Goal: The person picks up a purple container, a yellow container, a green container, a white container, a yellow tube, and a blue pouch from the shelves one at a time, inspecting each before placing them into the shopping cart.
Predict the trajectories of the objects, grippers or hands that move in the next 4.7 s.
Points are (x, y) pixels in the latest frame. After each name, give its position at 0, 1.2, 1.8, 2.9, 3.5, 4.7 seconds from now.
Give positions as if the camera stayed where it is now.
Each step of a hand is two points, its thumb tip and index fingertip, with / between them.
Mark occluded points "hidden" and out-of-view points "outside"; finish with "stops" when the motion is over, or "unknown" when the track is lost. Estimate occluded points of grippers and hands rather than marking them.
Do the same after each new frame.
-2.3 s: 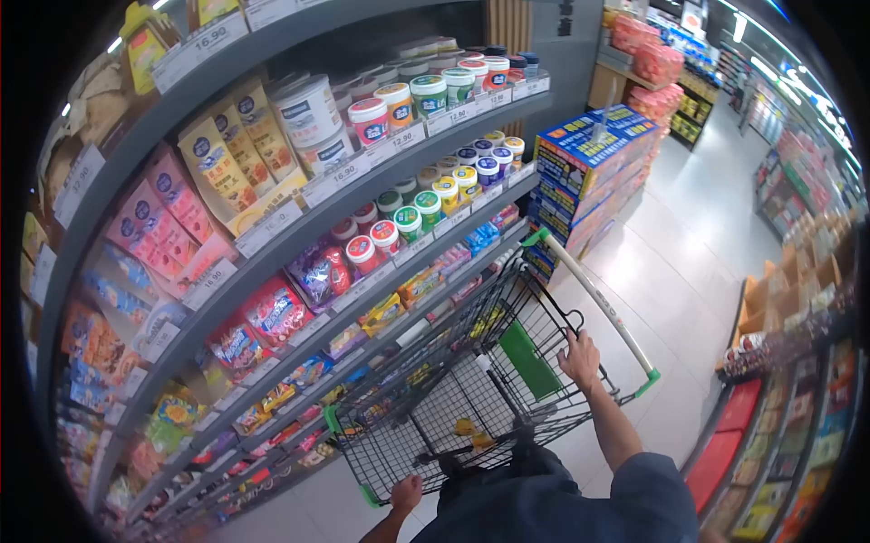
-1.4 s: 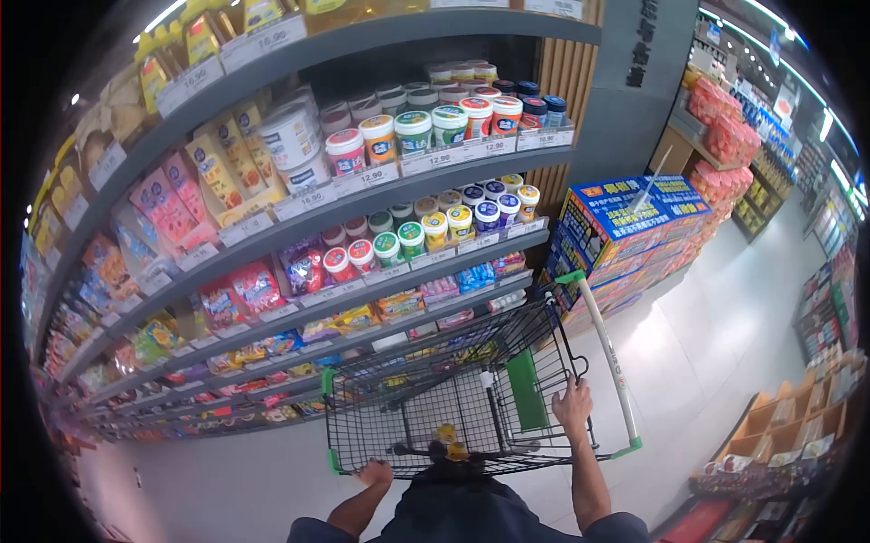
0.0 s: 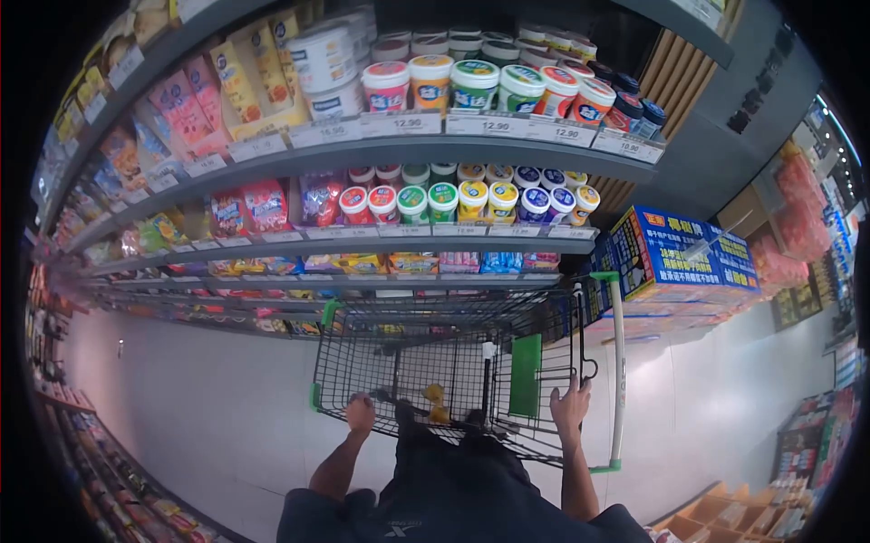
purple gum container: (560, 205) (567, 204) (559, 390) (541, 397) hidden (492, 423)
left hand: (366, 398)/(367, 398) (548, 359)/(552, 348) (567, 417)/(573, 369) (542, 429)/(552, 386) (479, 435)/(476, 429) (477, 432)/(475, 434)
right hand: (558, 391)/(579, 374) (567, 217)/(592, 201) (582, 371)/(563, 371) (546, 417)/(570, 379) (486, 416)/(497, 400) (506, 384)/(507, 377)

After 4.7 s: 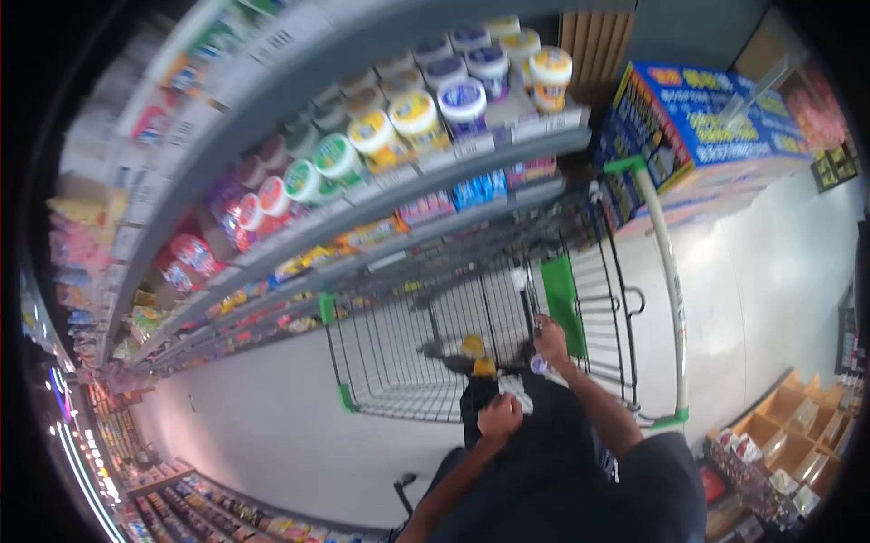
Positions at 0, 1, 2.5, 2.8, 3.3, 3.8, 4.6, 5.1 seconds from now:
purple gum container: (464, 106) (522, 164) (540, 365) (539, 365) (538, 365) (553, 373) stops
yellow gum container: (419, 121) (419, 121) (419, 121) (419, 121) (419, 121) (419, 121) (410, 118) (487, 335)
left hand: (513, 399)/(511, 401) (503, 224)/(478, 142) (536, 378)/(540, 349) (530, 384)/(531, 363) (520, 397)/(519, 394) (515, 374)/(517, 368) (422, 167)/(399, 116) (479, 326)/(483, 288)
right hand: (538, 328)/(538, 319) (507, 189)/(534, 132) (535, 378)/(538, 353) (529, 376)/(533, 351) (545, 372)/(542, 366) (531, 356)/(534, 342) (407, 130)/(423, 98) (486, 314)/(487, 304)

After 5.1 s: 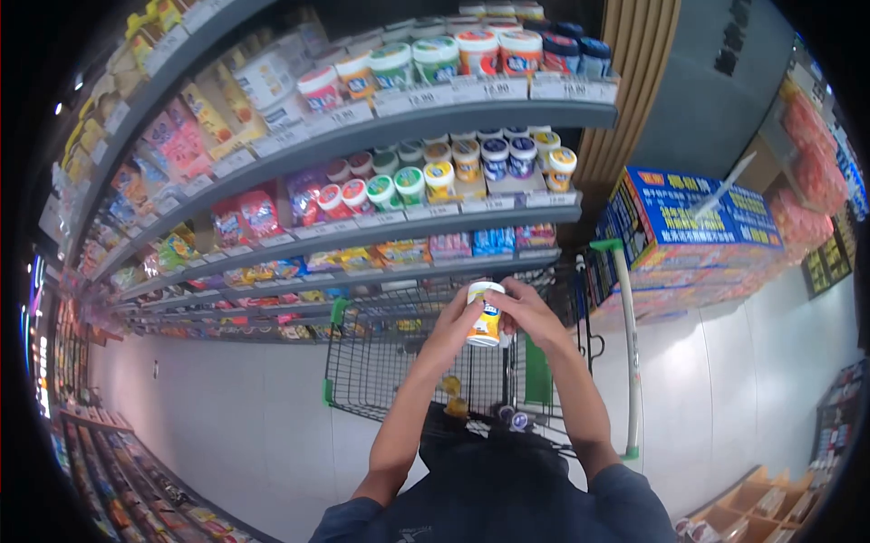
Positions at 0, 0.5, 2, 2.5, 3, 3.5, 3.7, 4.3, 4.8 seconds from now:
yellow gum container: (484, 315) (495, 358) (490, 411) stops
yellow gum container: (440, 181) (440, 181) (440, 181) (440, 181) (440, 181) (443, 168) (471, 217) (494, 343) (506, 365)
left hand: (481, 303)/(487, 286) (481, 337)/(491, 344) (475, 414)/(476, 411) (476, 414)/(474, 416) (443, 251)/(439, 226) (432, 199)/(438, 161) (446, 240)/(446, 195) (477, 332)/(484, 328) (499, 360)/(499, 341)
right hand: (488, 294)/(487, 298) (500, 325)/(490, 346) (492, 415)/(494, 395) (488, 418)/(494, 405) (473, 228)/(479, 211) (439, 180)/(452, 155) (462, 215)/(478, 195) (495, 314)/(488, 341) (507, 347)/(507, 355)

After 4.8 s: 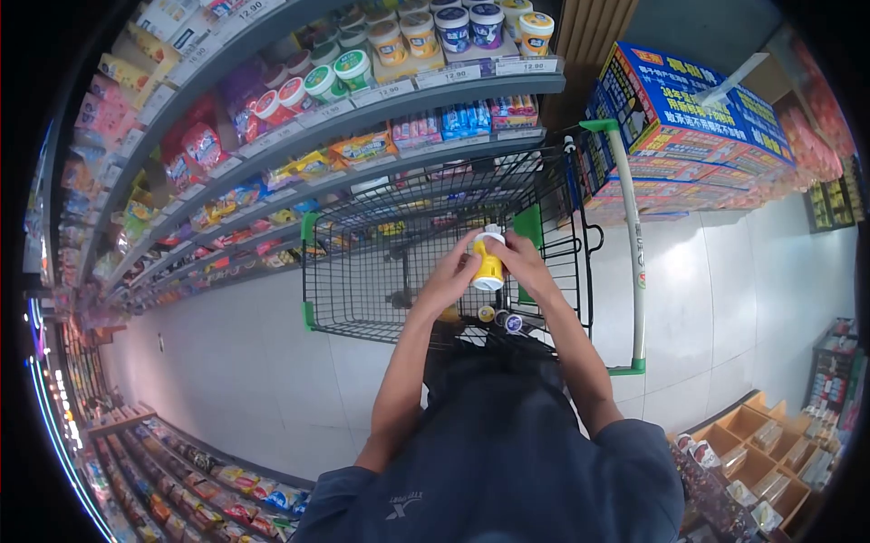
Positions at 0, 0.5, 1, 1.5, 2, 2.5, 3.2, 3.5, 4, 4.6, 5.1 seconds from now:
yellow gum container: (488, 261) (484, 264) (491, 301) (495, 324) stops
green gum container: (355, 71) (355, 71) (355, 71) (355, 71) (355, 71) (355, 71) (350, 67) (357, 66) (399, 130) (474, 260) (482, 265)
left hand: (479, 254)/(478, 232) (475, 277)/(474, 244) (483, 303)/(486, 297) (488, 323)/(492, 320) (497, 331)/(495, 323) (482, 314)/(485, 305) (321, 74)/(315, 50) (349, 98)/(349, 59) (382, 146)/(374, 95) (455, 235)/(469, 237) (476, 269)/(471, 243)
right hand: (487, 239)/(489, 249) (483, 277)/(484, 243) (481, 319)/(478, 298) (497, 326)/(497, 315) (490, 333)/(489, 320) (490, 329)/(494, 315) (346, 77)/(352, 41) (359, 81)/(366, 52) (380, 114)/(395, 101) (481, 230)/(475, 255) (484, 253)/(486, 243)

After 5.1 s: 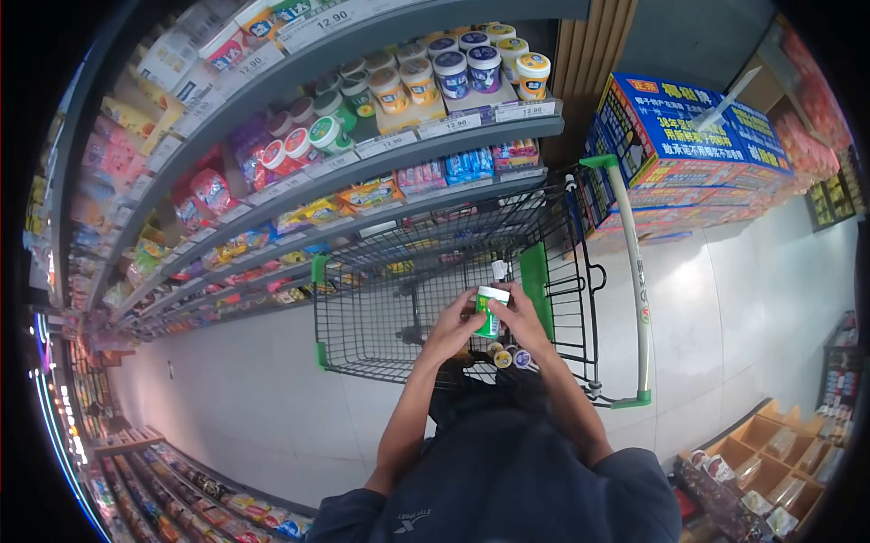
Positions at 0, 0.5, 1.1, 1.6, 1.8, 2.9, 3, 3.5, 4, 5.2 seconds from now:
green gum container: (489, 311) (499, 294) (512, 340) (511, 346) (510, 348) (515, 341) stops
green gum container: (329, 136) (329, 136) (329, 136) (329, 136) (329, 136) (329, 136) (331, 135) (383, 154) (485, 293) (497, 328)
left hand: (483, 316)/(478, 289) (483, 308)/(489, 270) (507, 334)/(509, 324) (503, 348)/(509, 332) (506, 344)/(508, 328) (308, 158)/(291, 129) (302, 151)/(284, 125) (340, 178)/(330, 136) (469, 278)/(473, 270) (505, 329)/(497, 314)
right hand: (490, 301)/(492, 290) (491, 305)/(500, 278) (504, 329)/(508, 316) (501, 344)/(502, 331) (501, 342)/(504, 327) (340, 151)/(338, 121) (326, 145)/(326, 108) (358, 157)/(376, 112) (487, 266)/(482, 276) (501, 337)/(506, 311)

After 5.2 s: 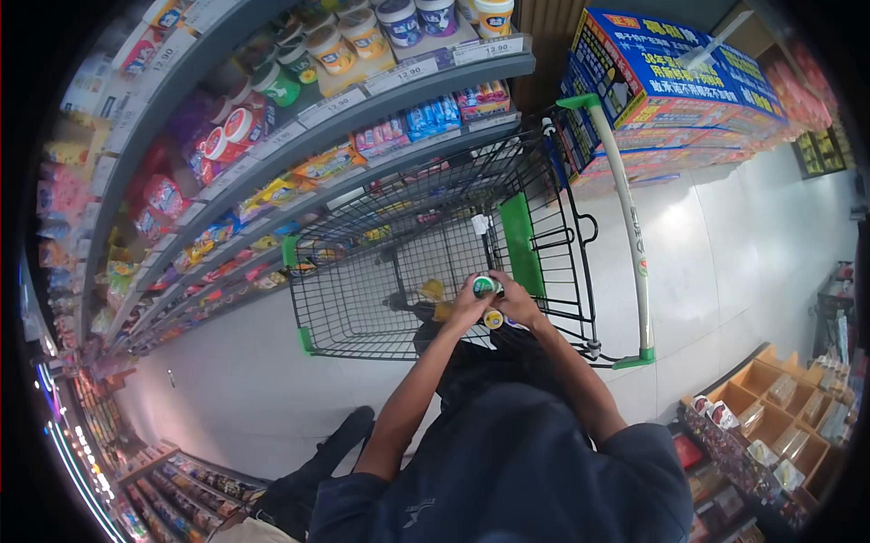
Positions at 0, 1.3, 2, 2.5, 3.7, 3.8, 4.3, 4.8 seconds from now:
shopping cart with green trim: (438, 265) (438, 265) (436, 259) (430, 263) (421, 289) (418, 289) (404, 287) (395, 282)
green gum container: (484, 286) (495, 295) (488, 306) stops
left hand: (492, 290)/(481, 274) (490, 303)/(486, 294) (423, 346)/(419, 350) (427, 364)/(420, 360) (411, 399)/(404, 386) (408, 400)/(402, 387) (387, 399)/(383, 392) (368, 388)/(364, 381)
right hand: (487, 300)/(490, 271) (493, 361)/(501, 337) (499, 366)/(498, 347) (495, 378)/(491, 363) (480, 397)/(486, 386) (475, 398)/(484, 387) (456, 393)/(462, 388) (430, 384)/(434, 382)

